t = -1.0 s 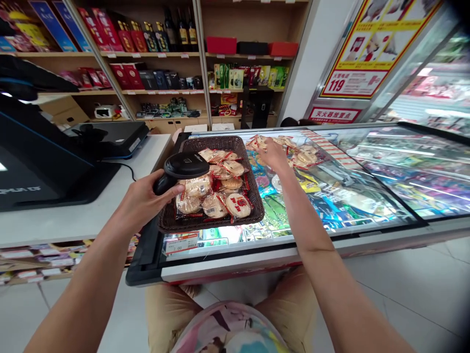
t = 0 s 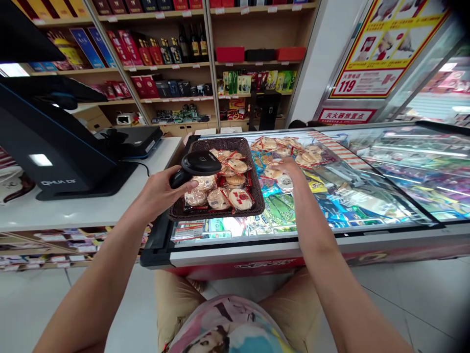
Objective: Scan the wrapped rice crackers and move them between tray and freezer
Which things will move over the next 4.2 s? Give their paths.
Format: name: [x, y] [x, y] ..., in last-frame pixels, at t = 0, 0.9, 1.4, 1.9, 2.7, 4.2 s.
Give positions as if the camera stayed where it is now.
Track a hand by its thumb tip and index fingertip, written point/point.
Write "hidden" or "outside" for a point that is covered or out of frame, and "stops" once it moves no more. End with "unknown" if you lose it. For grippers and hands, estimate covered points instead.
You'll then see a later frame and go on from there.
black barcode scanner: [198, 165] [195, 157] [190, 161] [203, 159] [189, 162] [202, 161]
wrapped round rice cracker: [275, 171] [236, 156] [221, 155] [221, 155] hidden hidden
wrapped round rice cracker: hidden [303, 158] [303, 158] [307, 157] [223, 162] [227, 178]
wrapped round rice cracker: hidden hidden hidden hidden [299, 160] [299, 140]
right hand: [269, 167]/[277, 165] [243, 147]/[248, 148] [273, 147]/[274, 146] [299, 159]/[303, 157] [235, 158]/[236, 157] [297, 146]/[309, 142]

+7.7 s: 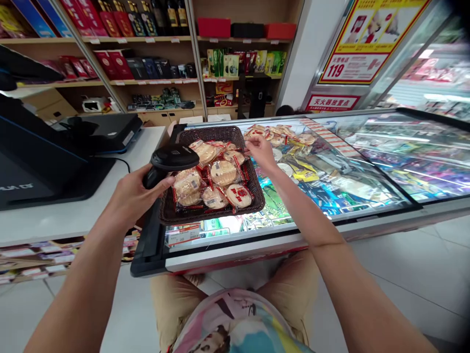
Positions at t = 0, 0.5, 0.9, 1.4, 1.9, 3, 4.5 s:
black barcode scanner: [173, 159] [180, 157] [175, 167] [167, 196] [166, 211] [193, 131] [188, 114]
wrapped round rice cracker: [256, 132] [256, 132] [266, 132] [223, 179] [214, 184] [225, 169] [225, 169]
wrapped round rice cracker: hidden hidden hidden hidden hidden [253, 133] [219, 115]
left hand: [174, 179]/[165, 176] [182, 175]/[173, 175] [177, 184]/[168, 185] [168, 218]/[162, 212] [166, 235]/[160, 237] [197, 151]/[188, 154] [186, 132]/[187, 129]
right hand: [245, 142]/[247, 142] [259, 128]/[259, 133] [266, 134]/[272, 138] [233, 207]/[224, 207] [221, 220]/[210, 217] [258, 133]/[257, 132] [223, 109]/[231, 113]

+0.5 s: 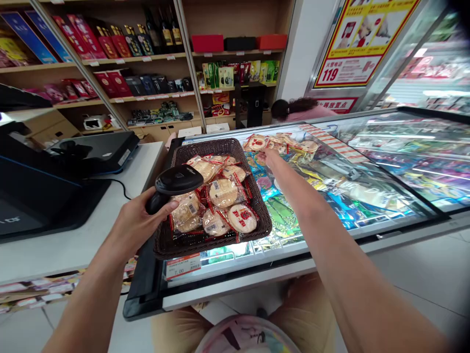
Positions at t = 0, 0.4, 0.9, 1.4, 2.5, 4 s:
black barcode scanner: [176, 181] [171, 192] [162, 229] [161, 247] [188, 155] [182, 135]
wrapped round rice cracker: [256, 143] [268, 145] [224, 203] [215, 208] [226, 189] [226, 189]
wrapped round rice cracker: hidden hidden hidden hidden [254, 145] [216, 131]
left hand: [178, 203]/[169, 201] [173, 214]/[164, 212] [163, 258]/[157, 247] [161, 280]/[155, 279] [193, 177]/[185, 178] [180, 155]/[183, 150]
right hand: [259, 140]/[260, 145] [268, 147]/[274, 150] [238, 236]/[227, 236] [225, 253]/[212, 248] [259, 145]/[258, 143] [220, 125]/[229, 129]

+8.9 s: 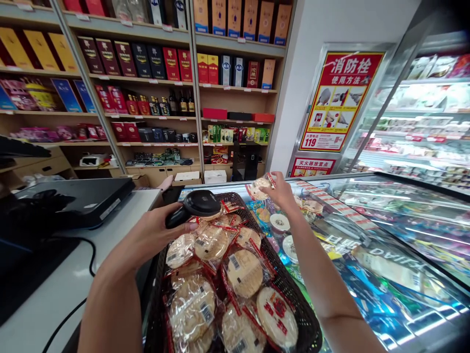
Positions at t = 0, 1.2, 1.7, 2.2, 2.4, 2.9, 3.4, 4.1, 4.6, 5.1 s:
black barcode scanner: [198, 205] hidden hidden [199, 203] [202, 206] [206, 211] [199, 203] [196, 199] [193, 201] [190, 199]
wrapped round rice cracker: [259, 187] [209, 210] [209, 210] [209, 210] hidden hidden hidden hidden hidden hidden
wrapped round rice cracker: hidden hidden [283, 200] [266, 199] [256, 198] [233, 204] [233, 213] [237, 212] stops
wrapped round rice cracker: hidden hidden hidden hidden hidden hidden hidden [305, 204] [282, 202] [228, 196]
right hand: [261, 189]/[269, 176] [266, 188]/[270, 186] [281, 195]/[290, 195] unknown

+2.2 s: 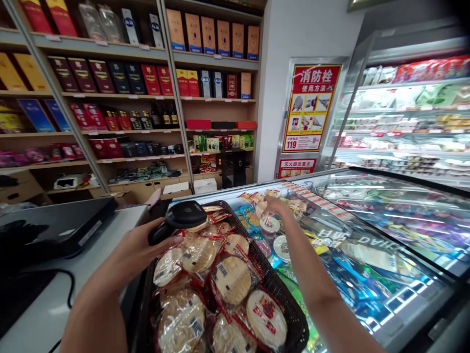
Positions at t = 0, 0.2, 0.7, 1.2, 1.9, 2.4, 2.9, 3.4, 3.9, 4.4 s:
black barcode scanner: [183, 217] [186, 220] [190, 224] [182, 217] [180, 213] [177, 216] [173, 214] [173, 212] [172, 212] [177, 214]
wrapped round rice cracker: [252, 204] [241, 205] [218, 214] [220, 222] stops
wrapped round rice cracker: hidden hidden hidden hidden [289, 205] [264, 206] [208, 207] [189, 228] stops
left hand: [184, 236]/[180, 226] [184, 241]/[184, 223] [188, 244]/[188, 229] [182, 239]/[184, 223] [180, 236]/[174, 222] [176, 238]/[174, 222] [175, 236]/[172, 226] [176, 232]/[170, 221] [176, 232]/[166, 225] [179, 232]/[170, 225]

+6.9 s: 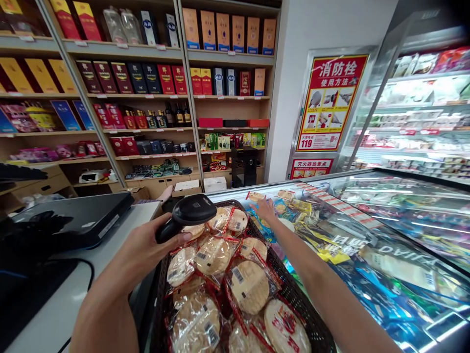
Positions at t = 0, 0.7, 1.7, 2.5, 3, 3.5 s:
black barcode scanner: [191, 212] [193, 212] [206, 212] [198, 215] [194, 216] hidden
wrapped round rice cracker: [256, 198] [263, 201] [243, 216] [211, 230] stops
left hand: [192, 232]/[187, 223] [195, 234]/[193, 220] [205, 241]/[208, 217] unknown
right hand: [252, 205]/[256, 202] [259, 205]/[269, 197] [249, 214]/[253, 201] [278, 197]/[285, 192] [272, 198]/[276, 194] [274, 216]/[288, 212]

